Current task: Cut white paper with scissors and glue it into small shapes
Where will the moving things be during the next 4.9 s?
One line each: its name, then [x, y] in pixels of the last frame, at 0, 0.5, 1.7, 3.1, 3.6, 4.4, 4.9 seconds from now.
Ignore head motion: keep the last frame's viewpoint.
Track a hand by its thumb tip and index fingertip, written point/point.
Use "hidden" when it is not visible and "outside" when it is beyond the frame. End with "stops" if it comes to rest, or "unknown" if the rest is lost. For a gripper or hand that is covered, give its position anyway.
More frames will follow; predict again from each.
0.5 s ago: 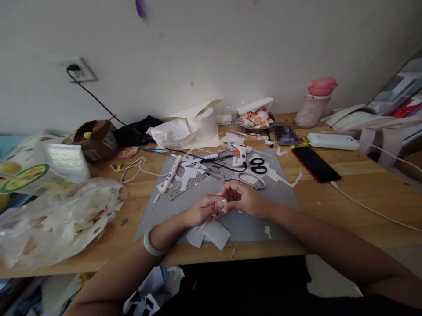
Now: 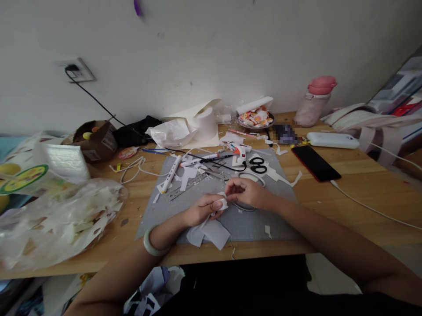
left hand: [224, 203]/[216, 217] [226, 194]/[222, 208] [229, 194]/[222, 208] [228, 197]/[220, 212] [228, 197]/[221, 212] [226, 194]/[220, 210] [229, 198]/[222, 212]
right hand: [225, 201]/[227, 196] [227, 199]/[222, 199] [234, 193]/[235, 197] [238, 183]/[237, 187] [231, 199]/[231, 202] [232, 196]/[228, 197] [231, 200]/[234, 203]

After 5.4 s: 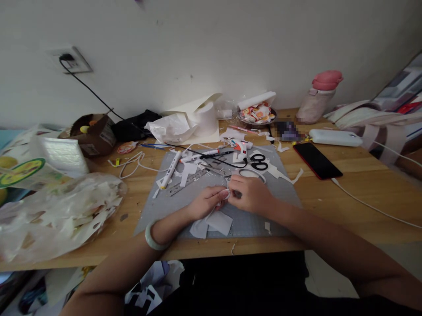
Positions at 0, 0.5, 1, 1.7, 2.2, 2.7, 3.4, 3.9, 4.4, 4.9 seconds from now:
right hand: [232, 192]/[234, 197] [234, 189]/[231, 191] [233, 195]/[233, 199] [231, 196]/[227, 195] [233, 195]/[234, 198] [240, 181]/[241, 183] [233, 196]/[234, 198] [234, 191]/[232, 190] [235, 194]/[236, 197] [232, 197]/[231, 199]

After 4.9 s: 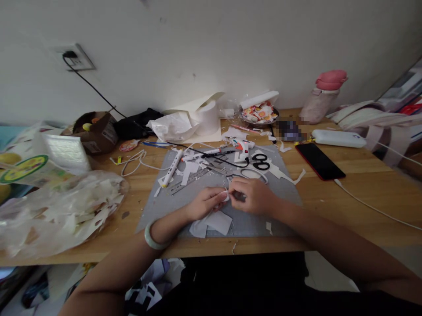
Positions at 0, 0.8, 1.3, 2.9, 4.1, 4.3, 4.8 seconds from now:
right hand: [233, 197]/[231, 199] [233, 197]/[231, 199] [241, 184]/[242, 189] unknown

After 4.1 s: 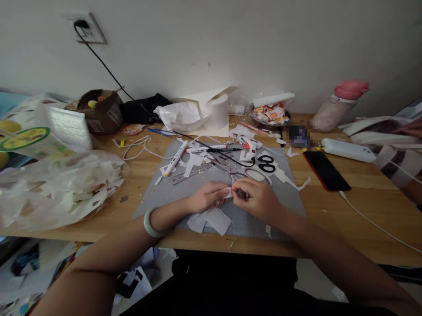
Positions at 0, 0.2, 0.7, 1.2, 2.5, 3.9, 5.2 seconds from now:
left hand: [231, 191]/[223, 204] [229, 190]/[221, 204] [230, 189]/[225, 203] [234, 192]/[224, 204] [233, 195]/[222, 205] [233, 201]/[230, 201] [231, 198]/[224, 204]
right hand: [236, 192]/[233, 195] [241, 183]/[238, 186] [234, 192]/[229, 194] [239, 191]/[240, 196] [242, 184]/[239, 186] [233, 193]/[230, 193] [244, 181]/[241, 183]

